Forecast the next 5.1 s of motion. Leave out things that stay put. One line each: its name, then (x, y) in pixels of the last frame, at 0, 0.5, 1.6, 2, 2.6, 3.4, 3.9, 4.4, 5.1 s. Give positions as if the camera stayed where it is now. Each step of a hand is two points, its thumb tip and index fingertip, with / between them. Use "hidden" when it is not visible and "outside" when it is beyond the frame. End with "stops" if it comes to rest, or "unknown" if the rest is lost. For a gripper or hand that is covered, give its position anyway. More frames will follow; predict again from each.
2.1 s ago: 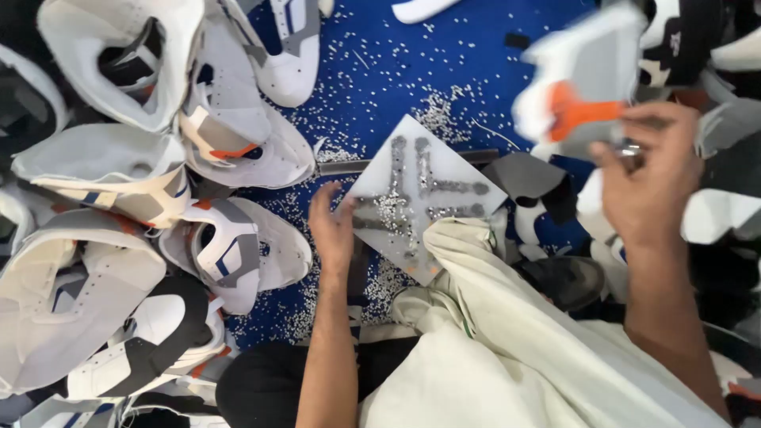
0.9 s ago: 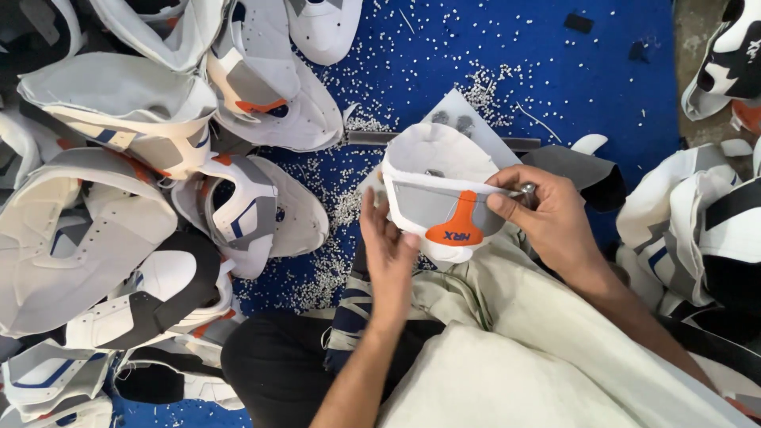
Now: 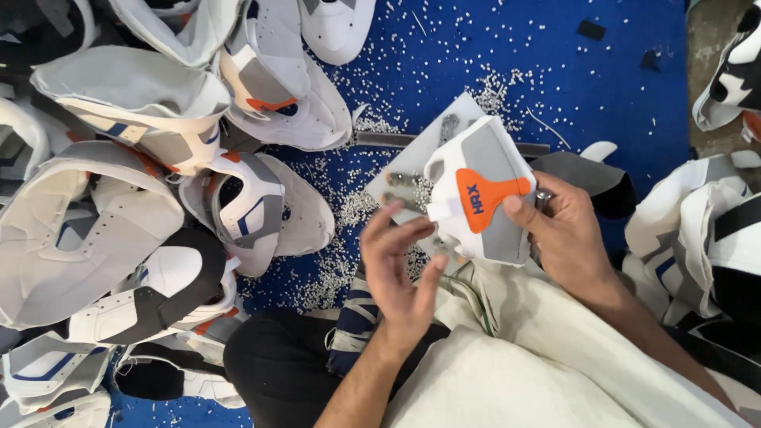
white and grey shoe upper with orange heel: (478, 190) (467, 197) (466, 200) (466, 201) (465, 196) (415, 186) (471, 221) (471, 223) (456, 152)
thin metal hole punch: (541, 197) (519, 217) (522, 218) (521, 220) (525, 217) (540, 211) (548, 208) hidden hidden
left hand: (438, 253)/(394, 218) (466, 255)/(415, 194) (481, 264)/(437, 198) (479, 263)/(434, 196) (465, 252)/(430, 203) (394, 250)/(373, 188) (428, 236)/(428, 204) (437, 249)/(452, 215) (433, 225)/(443, 193)
right hand: (511, 200)/(494, 183) (488, 231)/(475, 208) (496, 230)/(478, 209) (495, 231)/(478, 209) (495, 229)/(479, 207) (495, 250)/(461, 244) (513, 219)/(507, 180) (511, 231)/(488, 187) (496, 210)/(473, 172)

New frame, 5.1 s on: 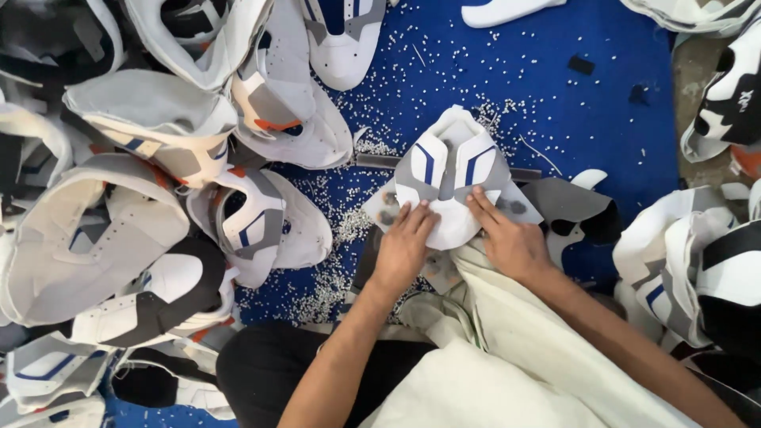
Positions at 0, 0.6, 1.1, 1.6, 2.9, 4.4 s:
white and grey shoe upper with orange heel: (452, 178) (450, 173) (463, 170) (457, 153) stops
white and grey shoe upper with orange heel: (289, 105) (289, 105) (350, 157) (360, 203) (364, 200) (382, 195)
thin metal hole punch: hidden hidden (495, 223) hidden (453, 271) (463, 227)
left hand: (428, 246)/(438, 216) (359, 161)/(364, 137) (372, 222)/(355, 197) (379, 253)/(365, 227) (374, 253)/(369, 227) (399, 255)/(389, 231)
right hand: (490, 234)/(468, 197) (488, 223)/(468, 203) (486, 225)/(471, 207) (435, 257)/(393, 236) (433, 264)/(405, 241) (430, 235)/(433, 234)

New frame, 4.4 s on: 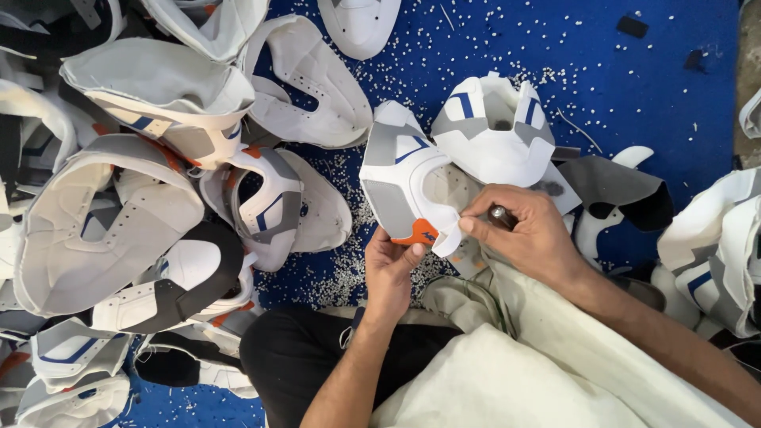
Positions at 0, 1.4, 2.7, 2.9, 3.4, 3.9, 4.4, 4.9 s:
white and grey shoe upper with orange heel: (410, 181) (408, 181) (256, 249) outside (15, 382) stops
white and grey shoe upper with orange heel: (109, 224) (109, 224) (109, 224) (109, 224) (115, 217) (374, 236) (402, 229) (411, 223)
thin metal hole punch: (499, 215) hidden hidden (491, 252) (493, 249) (511, 278) (488, 281) (506, 265)
left hand: (425, 244)/(413, 217) (419, 237)/(408, 214) (328, 326)/(321, 320) (153, 355)/(32, 410) (169, 172)/(185, 163) (350, 262)/(364, 239) (391, 264)/(407, 246) (411, 261)/(424, 244)
right hand: (463, 224)/(465, 223) (468, 256)/(457, 240) (485, 262)/(445, 249) (476, 257)/(454, 240) (476, 258)/(460, 242) (483, 264)/(457, 250) (465, 271)/(449, 252) (477, 265)/(463, 225)

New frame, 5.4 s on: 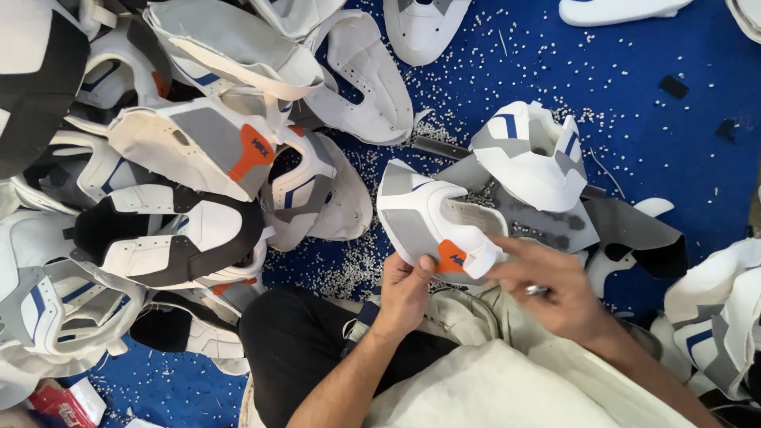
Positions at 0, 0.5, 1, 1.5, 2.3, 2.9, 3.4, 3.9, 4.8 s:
white and grey shoe upper with orange heel: (438, 224) (448, 227) (452, 228) (457, 227) (441, 223) (435, 219) (435, 221) (436, 217) (399, 220)
thin metal hole punch: (535, 290) (529, 262) (530, 264) (537, 268) (520, 257) (523, 264) (516, 263) (509, 245) (513, 264)
left hand: (426, 258)/(439, 245) (440, 266)/(451, 255) (446, 269)/(453, 257) (449, 266)/(456, 254) (480, 273)/(428, 223) (463, 269)/(399, 215) (464, 269)/(420, 223) (460, 267)/(426, 226) (419, 233)/(396, 204)
right hand: (508, 284)/(492, 272) (490, 278)/(484, 244) (498, 275)/(493, 245) (507, 271)/(503, 239) (485, 277)/(486, 263) (500, 274)/(480, 245) (481, 289)/(474, 248) (471, 271)/(474, 254) (475, 276)/(463, 232)

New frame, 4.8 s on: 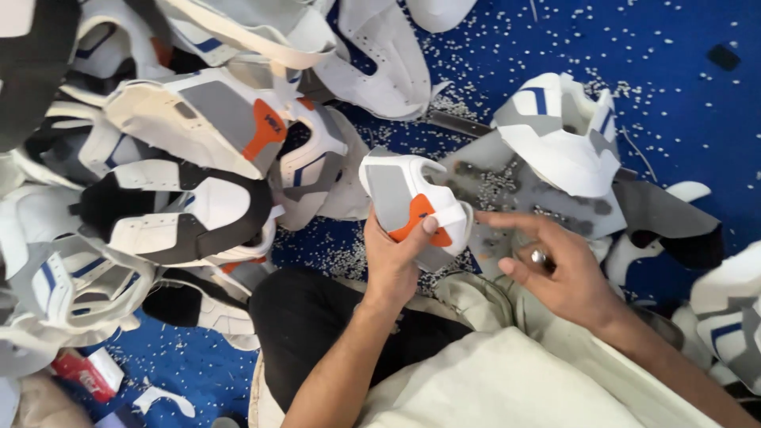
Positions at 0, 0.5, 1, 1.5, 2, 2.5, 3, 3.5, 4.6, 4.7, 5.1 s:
white and grey shoe upper with orange heel: (556, 133) (556, 133) (556, 133) (556, 133) (557, 146) (552, 170) (584, 165) stops
white and grey shoe upper with orange heel: (414, 204) (424, 206) (426, 199) (74, 240) stops
thin metal hole punch: (539, 257) (572, 253) (602, 249) (629, 245) (616, 222) (604, 202) (594, 185) (556, 164) (558, 158) (565, 154) (554, 166)
flat metal bar with cloth-wrapped handle: (385, 305) (385, 305) (385, 305) (385, 305) (385, 305) (385, 305) (474, 285) (469, 271) (650, 268) (687, 287) (586, 226)
left hand: (438, 222)/(414, 189) (454, 233)/(449, 210) (435, 227)/(427, 198) (287, 202)/(211, 204) (505, 195)/(525, 171) (494, 230)/(522, 217) (428, 303)/(416, 255) (419, 303)/(395, 254) (503, 297)/(479, 279) (512, 313)/(479, 294) (492, 276)/(473, 252)
right hand: (496, 268)/(485, 221) (479, 269)/(464, 217) (502, 269)/(471, 234) (592, 238)/(591, 223) (576, 201)/(578, 162) (558, 240)/(543, 208) (575, 193)/(564, 180) (546, 162)/(546, 162) (556, 155)/(547, 157) (555, 153)/(547, 157) (549, 170)/(541, 162)

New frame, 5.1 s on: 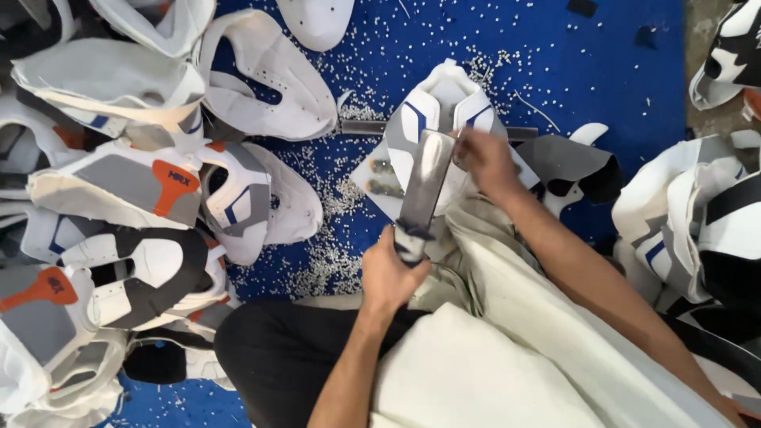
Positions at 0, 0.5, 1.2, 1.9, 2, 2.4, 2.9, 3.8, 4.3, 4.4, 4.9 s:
thin metal hole punch: (459, 145) (469, 126) (486, 95) (486, 85) (475, 93) (464, 103) (457, 107) (440, 117) (435, 126) (434, 127) (441, 106)
flat metal bar with cloth-wrapped handle: (422, 196) (432, 188) (410, 197) (399, 197) (388, 191) (301, 323) (369, 223) (367, 221) (388, 204) (375, 204) (375, 201)
left hand: (428, 260)/(405, 244) (427, 244)/(406, 233) (427, 260)/(403, 247) (419, 255)/(398, 243) (415, 254)/(394, 246) (421, 270)/(388, 253) (399, 273)/(378, 262) (403, 272)/(379, 266) (407, 257)/(383, 242) stops
right hand: (457, 150)/(448, 145) (456, 151)/(446, 146) (477, 92)/(466, 103) (486, 76)/(475, 86) (475, 80)/(467, 89) (457, 102)/(455, 107) (456, 101)/(446, 104) (433, 118)/(425, 125) (429, 153)/(413, 146) (433, 131)/(428, 135) (434, 106)/(430, 115)

